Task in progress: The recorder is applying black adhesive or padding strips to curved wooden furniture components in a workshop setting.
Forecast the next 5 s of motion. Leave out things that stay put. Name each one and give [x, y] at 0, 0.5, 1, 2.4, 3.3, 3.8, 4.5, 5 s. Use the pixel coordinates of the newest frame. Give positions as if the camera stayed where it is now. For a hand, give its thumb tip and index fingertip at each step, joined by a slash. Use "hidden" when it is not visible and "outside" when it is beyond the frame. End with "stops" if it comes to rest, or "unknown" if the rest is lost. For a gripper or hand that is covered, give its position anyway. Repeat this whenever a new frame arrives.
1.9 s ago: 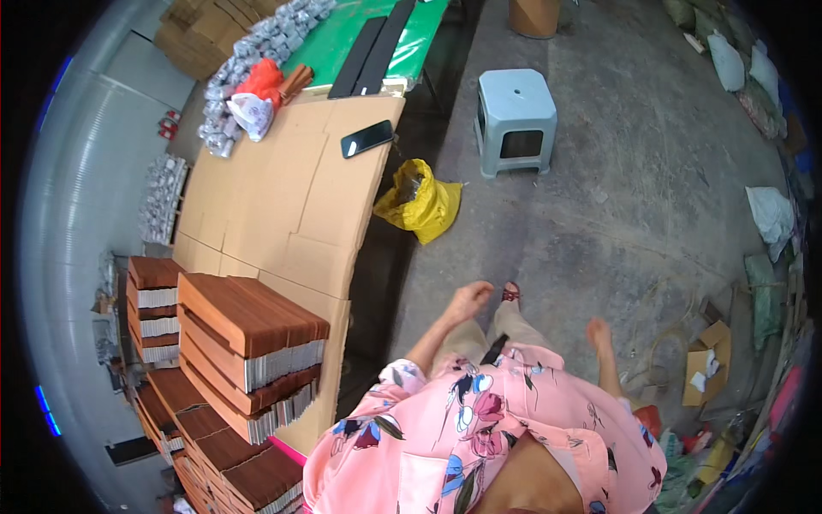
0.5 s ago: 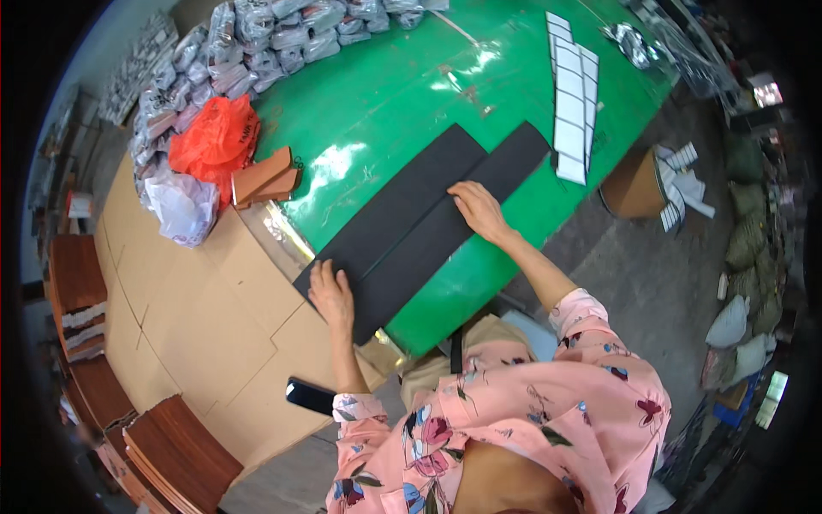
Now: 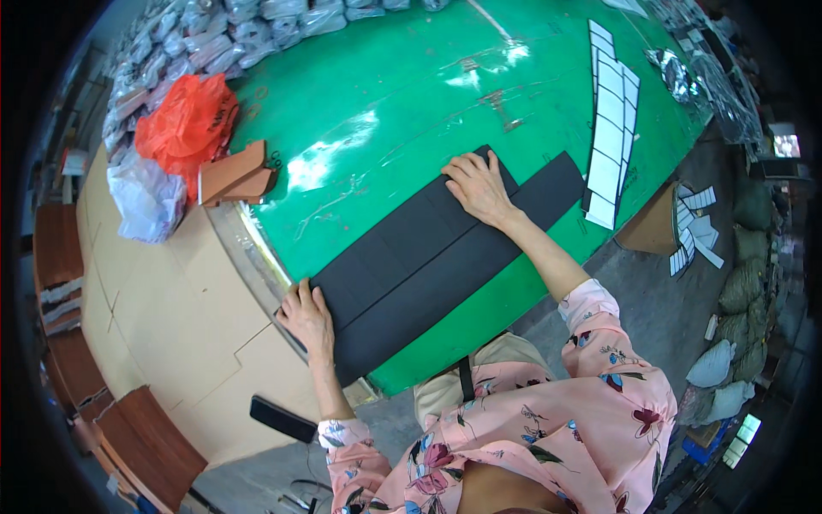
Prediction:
shorter black foam pad sheet: [398, 240] [408, 268] [381, 260] stops
left hand: [314, 290]/[302, 279] [331, 346]/[313, 333] [379, 421]/[366, 420] [339, 453]/[322, 461] [241, 460]/[236, 455] [202, 472]/[206, 466] [199, 476]/[202, 465] [204, 483]/[210, 469]
right hand: [450, 184]/[447, 170] [491, 214]/[490, 191] [582, 240]/[580, 227] [419, 360]/[411, 360] [268, 401]/[266, 397] [149, 375]/[154, 371] [123, 379]/[132, 368] [129, 375]/[138, 368]

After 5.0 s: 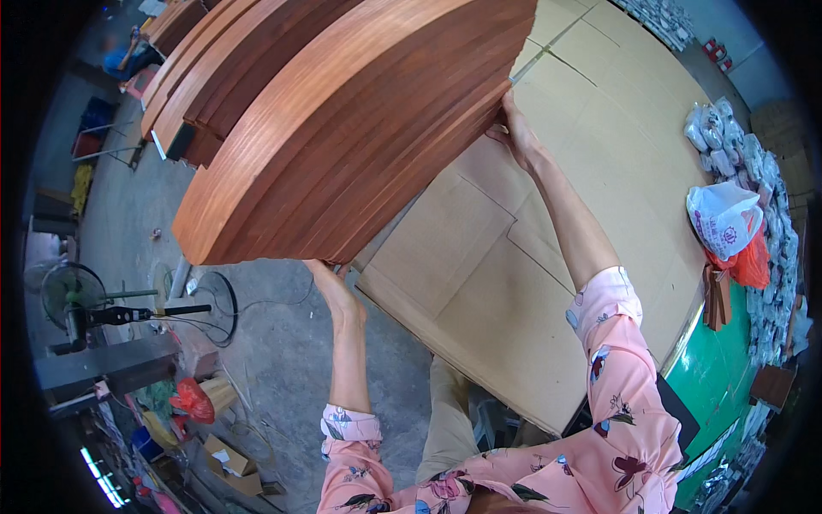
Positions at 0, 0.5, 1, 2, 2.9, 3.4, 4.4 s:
large stack of wood-grain panels: [360, 135] [357, 136] [349, 137] [640, 260] [660, 272] [647, 264] [672, 342]
left hand: [298, 253]/[308, 244] [299, 249]/[307, 239] [292, 257]/[301, 245] [548, 315]/[536, 293] [579, 322]/[567, 302] [562, 323]/[540, 295] [646, 344]/[612, 313]
right hand: [510, 88]/[489, 97] [504, 88]/[484, 95] [511, 88]/[486, 93] [709, 292]/[692, 274] [707, 330]/[693, 313] [699, 325]/[683, 309] [755, 324]/[741, 308]

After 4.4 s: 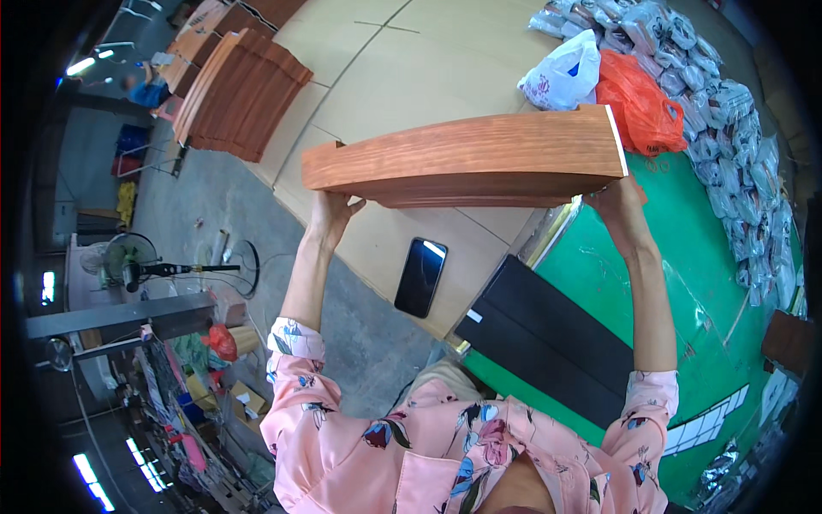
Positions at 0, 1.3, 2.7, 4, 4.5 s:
large stack of wood-grain panels: [462, 195] [474, 174] stops
small stack of wood-grain panels: [465, 152] [536, 355] [526, 399] [524, 412] [547, 440]
left hand: [323, 167]/[347, 165] [437, 313]/[448, 302] [433, 358]/[444, 348] [450, 442]/[459, 418] [480, 474]/[502, 456]
right hand: [612, 162]/[593, 153] [638, 376]/[629, 362] [602, 436]/[595, 416] [563, 447]/[569, 426] [520, 476]/[521, 458]

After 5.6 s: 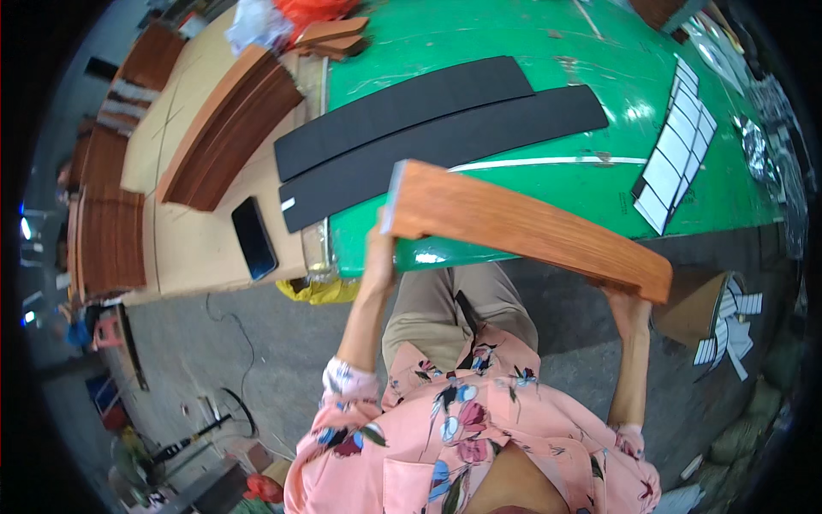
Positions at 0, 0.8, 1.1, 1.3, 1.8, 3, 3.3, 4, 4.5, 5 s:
longer black foam pad sheet: [439, 139] [439, 139] [439, 139] [439, 139] [439, 139] [439, 139] [431, 148] [412, 152] [397, 162] [383, 163]
small stack of wood-grain panels: [527, 231] [455, 224] [449, 215] stops
single wood-grain panel: hidden hidden hidden hidden [431, 201] [448, 220] [434, 230] stops
left hand: [388, 211]/[410, 210] [303, 261]/[304, 237] [327, 266]/[298, 215] [333, 278]/[312, 219] [302, 251]/[306, 213] [257, 253]/[284, 223] [299, 221]/[284, 215] [302, 225]/[285, 206] [307, 222]/[290, 204] [291, 216]/[286, 210]
right hand: [645, 271]/[620, 254] [606, 191]/[583, 166] [582, 210]/[580, 164] [583, 209]/[583, 163] [580, 206]/[577, 160] [622, 151]/[592, 146] [599, 127]/[608, 115] [533, 74]/[524, 61] [331, 195]/[310, 190] [304, 182]/[288, 173]

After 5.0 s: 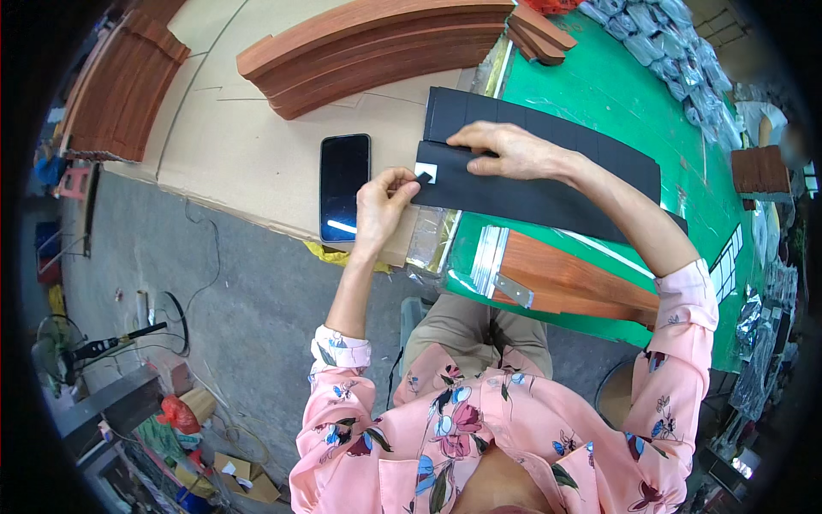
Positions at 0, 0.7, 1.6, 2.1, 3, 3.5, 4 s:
shorter black foam pad sheet: [563, 135] [563, 135] [563, 135] [563, 135] [563, 135] [563, 135] [540, 144]
single wood-grain panel: [575, 296] [575, 296] [568, 283] [568, 285] [627, 301] [580, 299] [580, 299]
small black adhesive pad: [423, 177] [562, 329] [545, 293] [541, 295] [545, 295] stops
left hand: [413, 189]/[409, 178] [528, 296]/[507, 201] [527, 298]/[530, 270] [529, 303]/[530, 272] [518, 288]/[539, 284] [453, 231]/[462, 195] [423, 145]/[416, 128]
right hand: [471, 172]/[448, 145] [580, 321]/[586, 312] unknown

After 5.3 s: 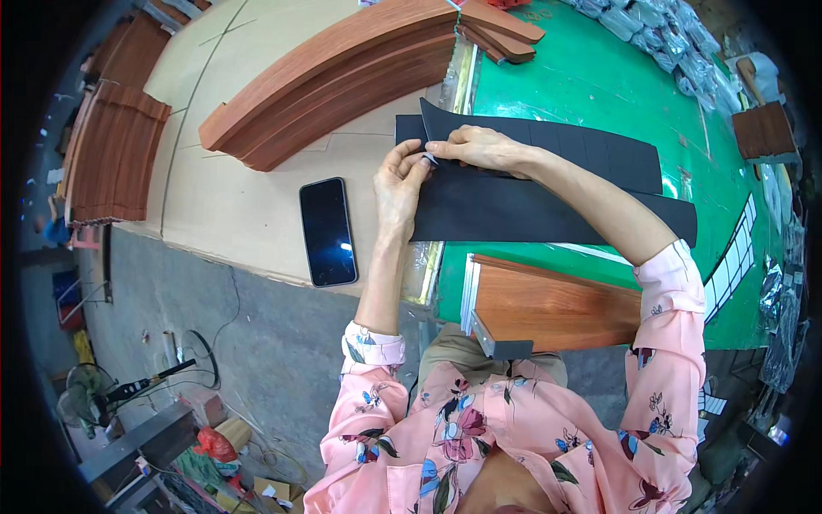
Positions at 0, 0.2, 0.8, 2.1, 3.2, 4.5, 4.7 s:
shorter black foam pad sheet: [546, 141] [548, 142] [519, 124] stops
single wood-grain panel: [561, 321] [561, 321] [561, 321] [561, 321] [576, 292] [574, 286] [573, 284]
small black adhesive pad: [433, 158] [437, 159] [471, 195] [661, 379] [679, 308] [679, 299] [679, 298]
left hand: [428, 161]/[422, 146] [424, 163]/[418, 146] [440, 197]/[441, 180] [642, 396]/[668, 378] [666, 312]/[674, 300] [666, 307]/[673, 296] [665, 304]/[674, 295]
right hand: [429, 150]/[454, 160] [441, 155]/[453, 164] [502, 190]/[493, 179] [653, 384]/[663, 375] [684, 316]/[691, 303] [681, 306]/[687, 291] [681, 306]/[686, 291]

